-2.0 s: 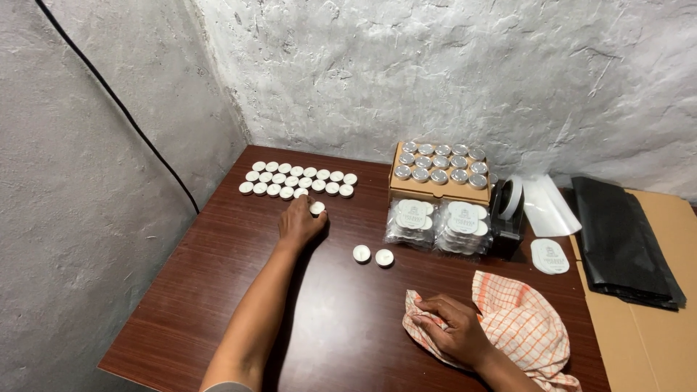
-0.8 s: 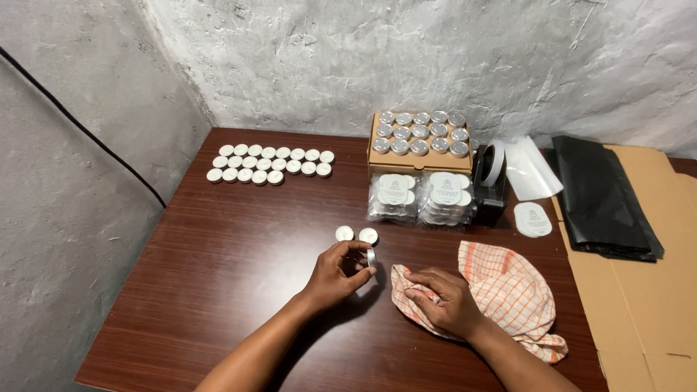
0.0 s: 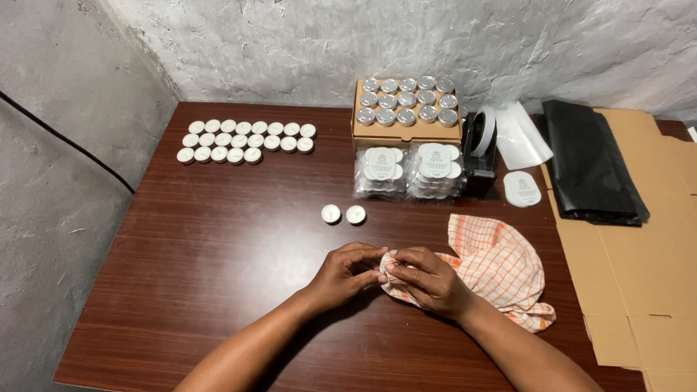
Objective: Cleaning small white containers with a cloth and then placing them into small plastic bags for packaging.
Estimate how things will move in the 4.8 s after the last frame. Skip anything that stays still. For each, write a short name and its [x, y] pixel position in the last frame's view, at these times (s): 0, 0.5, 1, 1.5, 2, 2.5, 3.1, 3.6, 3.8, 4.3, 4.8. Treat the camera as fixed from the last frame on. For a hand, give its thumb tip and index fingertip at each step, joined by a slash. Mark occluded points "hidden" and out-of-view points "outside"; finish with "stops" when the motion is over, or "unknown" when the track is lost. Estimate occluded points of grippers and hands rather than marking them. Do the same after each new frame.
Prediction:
right hand: [393, 278]/[388, 269] [397, 273]/[390, 263] [400, 269]/[395, 257] [402, 269]/[396, 256] [399, 271]/[403, 257] [398, 279]/[396, 270] [397, 278]/[393, 269] [400, 270]/[397, 258] stops

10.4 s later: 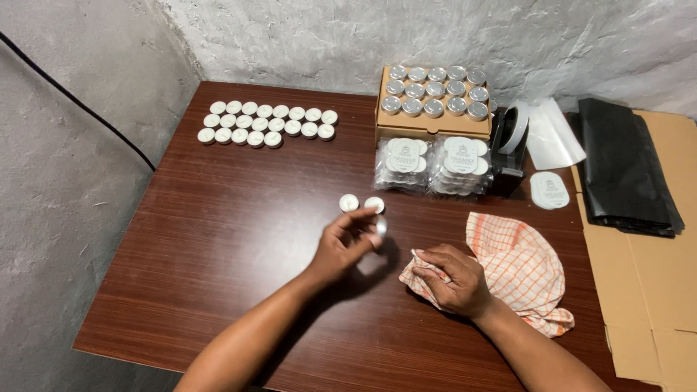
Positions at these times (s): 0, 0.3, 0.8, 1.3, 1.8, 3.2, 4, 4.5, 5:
white tealight candle in metal cup: [381, 226] [327, 194] [323, 199] stops
white tealight candle in metal cup: [272, 139] [272, 139] [272, 139] [272, 139] [272, 139] [279, 151] [357, 199] [399, 241] [404, 251]
orange and white checked cloth: [507, 271] [508, 271] [508, 271] [511, 275] [515, 277] [519, 277] [526, 278] [524, 275] [514, 269]
left hand: [379, 243]/[374, 210] [333, 203]/[319, 175] [328, 208]/[320, 180] [328, 212]/[322, 187] [289, 176]/[278, 160] [289, 154]/[272, 148] [363, 209]/[356, 187] [398, 253]/[395, 225] [403, 263]/[403, 234]
right hand: [415, 267]/[416, 253] [415, 266]/[416, 253] [415, 266]/[416, 253] [422, 257]/[423, 244] [421, 259]/[422, 246] [424, 259]/[423, 246] [426, 258]/[425, 243] [426, 255]/[427, 241] [417, 263]/[413, 253]

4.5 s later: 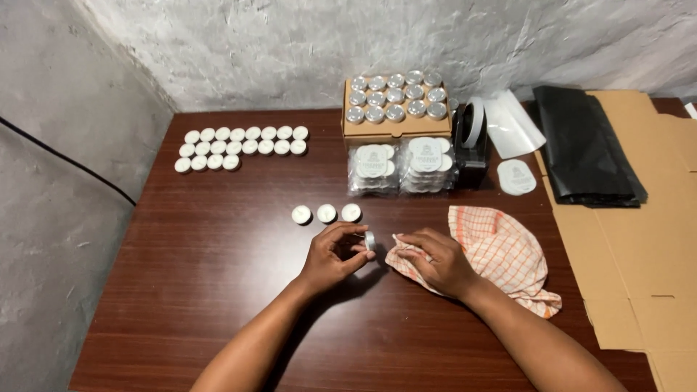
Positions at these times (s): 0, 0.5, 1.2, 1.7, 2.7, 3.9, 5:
white tealight candle in metal cup: [369, 242] [376, 250] [382, 256] [383, 258] [382, 251] [380, 264] [382, 254]
left hand: [371, 254]/[365, 227] [377, 262]/[375, 234] [381, 266]/[381, 242] [380, 268]/[378, 248] [378, 261]/[380, 235] [382, 275]/[384, 246] [378, 261]/[385, 235]
right hand: [398, 252]/[397, 239] [390, 260]/[385, 252] [390, 266]/[383, 258] [391, 259]/[384, 250] [394, 257]/[391, 243] [389, 270]/[383, 261] [393, 260]/[392, 245]

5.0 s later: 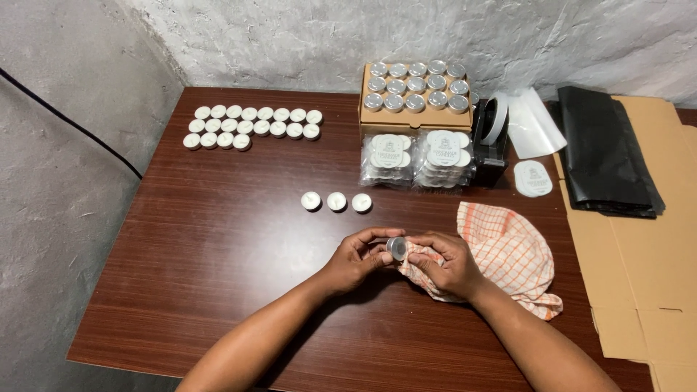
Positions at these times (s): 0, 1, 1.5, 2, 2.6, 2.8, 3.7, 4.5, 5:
left hand: [392, 255]/[399, 229] [397, 260]/[397, 234] [396, 266]/[399, 234] [396, 265]/[403, 241] [396, 261]/[398, 235] [397, 261]/[394, 236] [398, 270]/[404, 245] [398, 264]/[402, 238] [398, 256]/[395, 233]
right hand: [406, 255]/[406, 240] [402, 266]/[401, 256] [404, 259]/[401, 248] [406, 253]/[402, 242] [407, 257]/[406, 243] [409, 258]/[410, 245] [404, 267]/[400, 258] [406, 257]/[406, 246] [404, 263]/[405, 251]

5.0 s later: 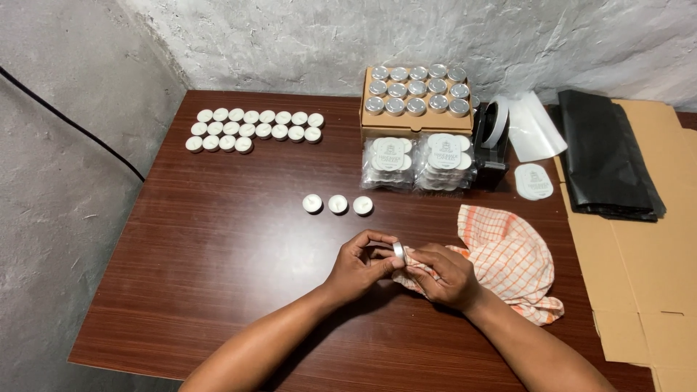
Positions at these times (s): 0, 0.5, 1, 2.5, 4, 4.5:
white tealight candle in metal cup: [399, 253] [400, 260] [401, 260] [400, 260] [283, 202] [283, 201]
orange and white checked cloth: [497, 261] [497, 262] [498, 262] [498, 262] [510, 262] [543, 264]
left hand: [399, 259]/[395, 236] [402, 264]/[403, 245] [398, 266]/[405, 239] [399, 266]/[403, 243] [290, 210]/[284, 177] [364, 255]/[358, 252]
right hand: [405, 265]/[405, 254] [405, 270]/[404, 260] [408, 260]/[406, 248] [408, 264]/[409, 254] [425, 250]/[432, 245] [460, 252]/[469, 248]

